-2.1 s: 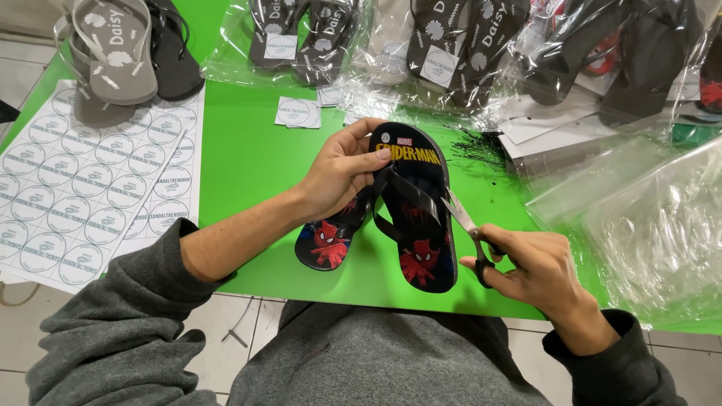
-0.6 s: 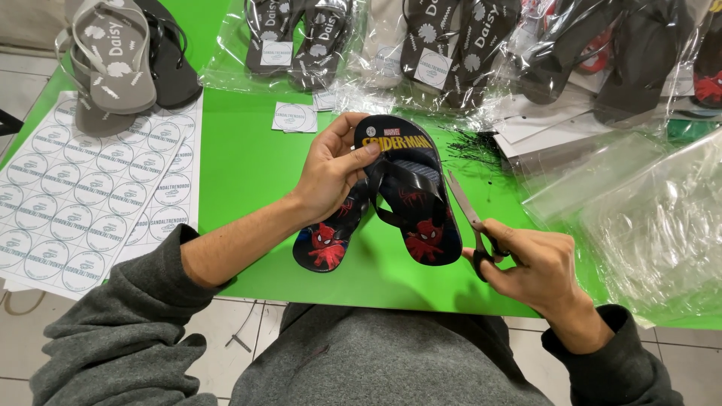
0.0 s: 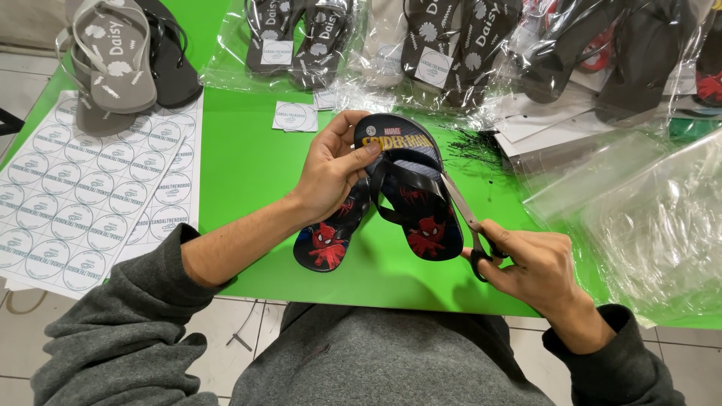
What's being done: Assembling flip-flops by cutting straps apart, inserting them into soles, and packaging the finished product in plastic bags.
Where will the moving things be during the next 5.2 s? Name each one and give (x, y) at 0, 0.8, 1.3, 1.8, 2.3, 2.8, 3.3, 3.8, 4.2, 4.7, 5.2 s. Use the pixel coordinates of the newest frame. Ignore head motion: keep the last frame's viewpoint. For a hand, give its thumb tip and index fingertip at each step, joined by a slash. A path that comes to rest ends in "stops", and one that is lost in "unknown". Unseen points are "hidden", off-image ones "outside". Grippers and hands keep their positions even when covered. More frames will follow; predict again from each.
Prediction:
black Spider-Man flip-flop: (412, 189) (411, 187) (412, 191) (412, 190) (409, 193) (408, 196) (407, 195) (412, 206) (419, 211) stops
black-handled scissors: (475, 228) (480, 225) (474, 228) (475, 228) (494, 210) (484, 222) (484, 220) (479, 220) (480, 229) (489, 232) (501, 213)
left hand: (372, 144)/(373, 126) (372, 144)/(370, 125) (374, 144)/(373, 125) (372, 143)/(373, 124) (376, 145)/(377, 127) (378, 148)/(381, 129) (377, 150)/(378, 129) (384, 167)/(378, 141) (396, 170)/(397, 141) stops
right hand: (477, 248)/(477, 227) (477, 241)/(482, 225) (477, 250)/(476, 227) (479, 248)/(480, 227) (485, 233)/(505, 209) (489, 247)/(497, 238) (491, 250)/(488, 245) (486, 253)/(493, 236) (485, 257)/(492, 243) (502, 258)/(502, 247) (497, 253)/(500, 227)

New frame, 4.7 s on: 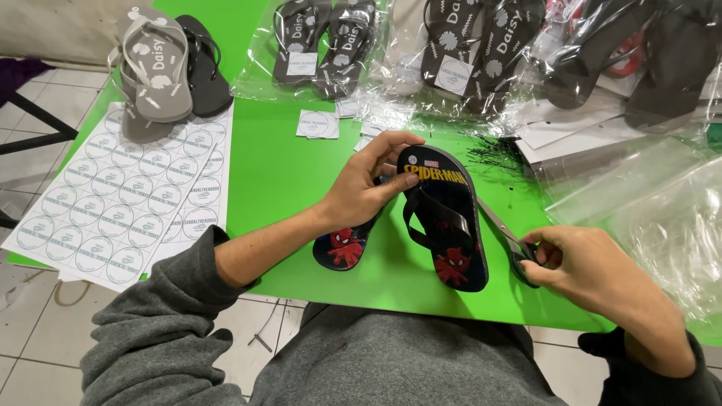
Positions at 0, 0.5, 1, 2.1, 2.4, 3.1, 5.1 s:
black Spider-Man flip-flop: (443, 217) (443, 217) (443, 213) (442, 209) (442, 210) (446, 212) (454, 231)
black-handled scissors: (511, 240) (523, 221) (506, 242) (519, 230) (517, 238) (518, 239) (519, 225)
left hand: (417, 177)/(421, 144) (417, 177)/(420, 146) (413, 174)/(415, 143) (413, 173)/(411, 144) (412, 172)/(412, 144) (417, 176)/(417, 144) (430, 190)/(435, 153)
right hand: (524, 267)/(524, 256) (519, 262)/(522, 236) (515, 270)/(516, 241) (509, 256)/(526, 230) (527, 267)/(527, 233) (526, 269)/(523, 255) unknown

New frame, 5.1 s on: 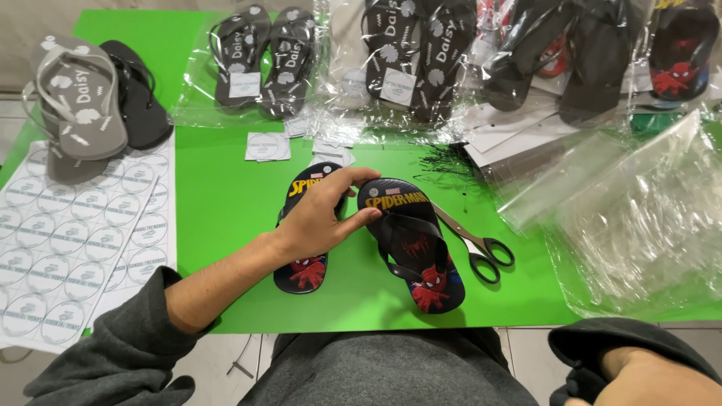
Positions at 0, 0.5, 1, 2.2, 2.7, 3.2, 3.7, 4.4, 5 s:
black Spider-Man flip-flop: (309, 226) (309, 226) (309, 226) (321, 199) (327, 201) (322, 179) (326, 179) (345, 166) (350, 168)
black-handled scissors: (473, 244) (473, 244) (473, 244) (464, 233) (466, 235) (464, 236) (466, 234) (466, 229) (455, 208)
left hand: (378, 208)/(379, 171) (378, 211)/(379, 174) (381, 221)/(382, 180) (312, 173)/(317, 182) (308, 169)/(329, 180) (299, 152)/(333, 142) (313, 177)/(330, 153) (346, 197)/(324, 140) (346, 191)/(322, 126)

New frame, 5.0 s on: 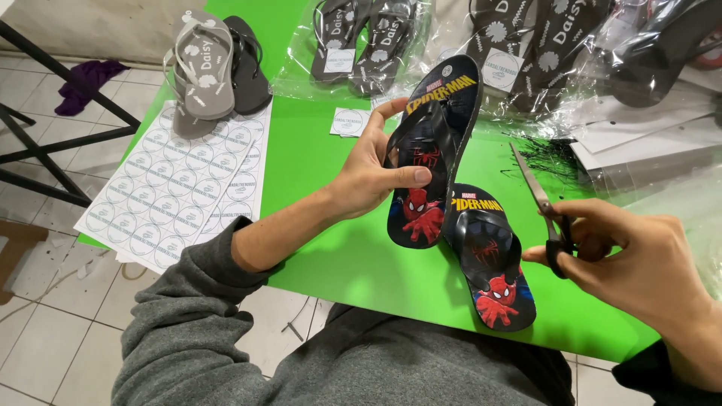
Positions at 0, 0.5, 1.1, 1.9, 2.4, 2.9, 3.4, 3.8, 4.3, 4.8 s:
black Spider-Man flip-flop: (433, 152) (435, 162) (438, 176) (437, 178) (437, 174) stops
black-handled scissors: (546, 211) (507, 225) (505, 227) (508, 228) (510, 231) (507, 229) (511, 228) (522, 224) (509, 228) (511, 229)
left hand: (427, 175)/(411, 107) (425, 178)/(426, 119) (427, 185)/(436, 130) (426, 184)/(439, 134) (425, 180)/(438, 127) (428, 183)/(438, 129) (430, 184)/(436, 128) stops
right hand: (560, 248)/(549, 214) (507, 248)/(520, 225) (494, 252)/(517, 230) (507, 247)/(522, 228) (498, 247)/(527, 232) (510, 241)/(525, 233) (515, 242)/(527, 229) (519, 230)/(536, 233) (492, 239)/(527, 233) (507, 239)/(526, 235)

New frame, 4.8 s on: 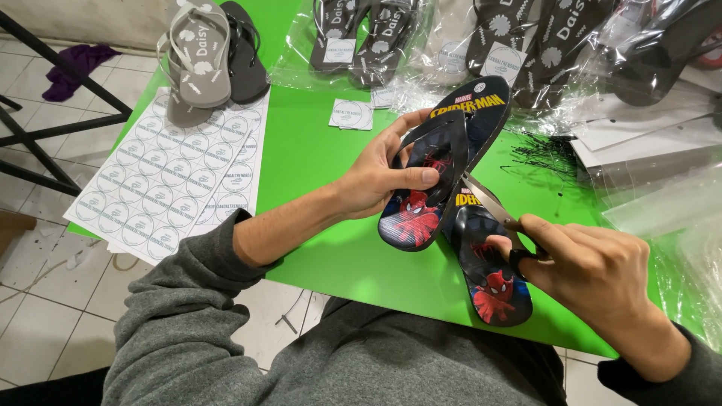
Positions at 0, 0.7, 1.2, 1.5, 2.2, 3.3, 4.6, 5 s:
black Spider-Man flip-flop: (441, 165) (440, 161) (442, 163) (442, 163) (442, 162) (440, 151) (438, 153) (431, 148)
black-handled scissors: (511, 224) (512, 238) (503, 240) (505, 239) (507, 239) (530, 215) (539, 218) (539, 218)
left hand: (433, 175)/(437, 117) (432, 174)/(436, 115) (433, 176)/(436, 115) (433, 174)/(434, 116) (432, 173)/(435, 117) (430, 163)/(430, 110) (433, 167)/(430, 108) (432, 158)/(420, 105)
right hand: (507, 235)/(526, 230) (490, 253)/(525, 238) (490, 254)/(517, 240) (502, 247)/(520, 243) (490, 246)/(518, 242) (513, 227)/(541, 216) (545, 242)/(553, 235) (549, 243)/(556, 234)

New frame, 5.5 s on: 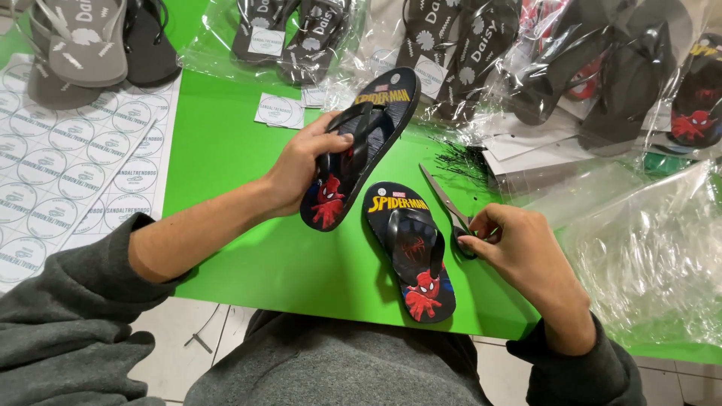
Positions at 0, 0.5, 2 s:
black Spider-Man flip-flop: (360, 148) (329, 151) (331, 151)
left hand: (348, 144)/(358, 127) (338, 142)/(388, 157) (375, 165)/(397, 166)
right hand: (463, 245)/(471, 233) (458, 247)/(471, 236) (449, 240)/(452, 220)

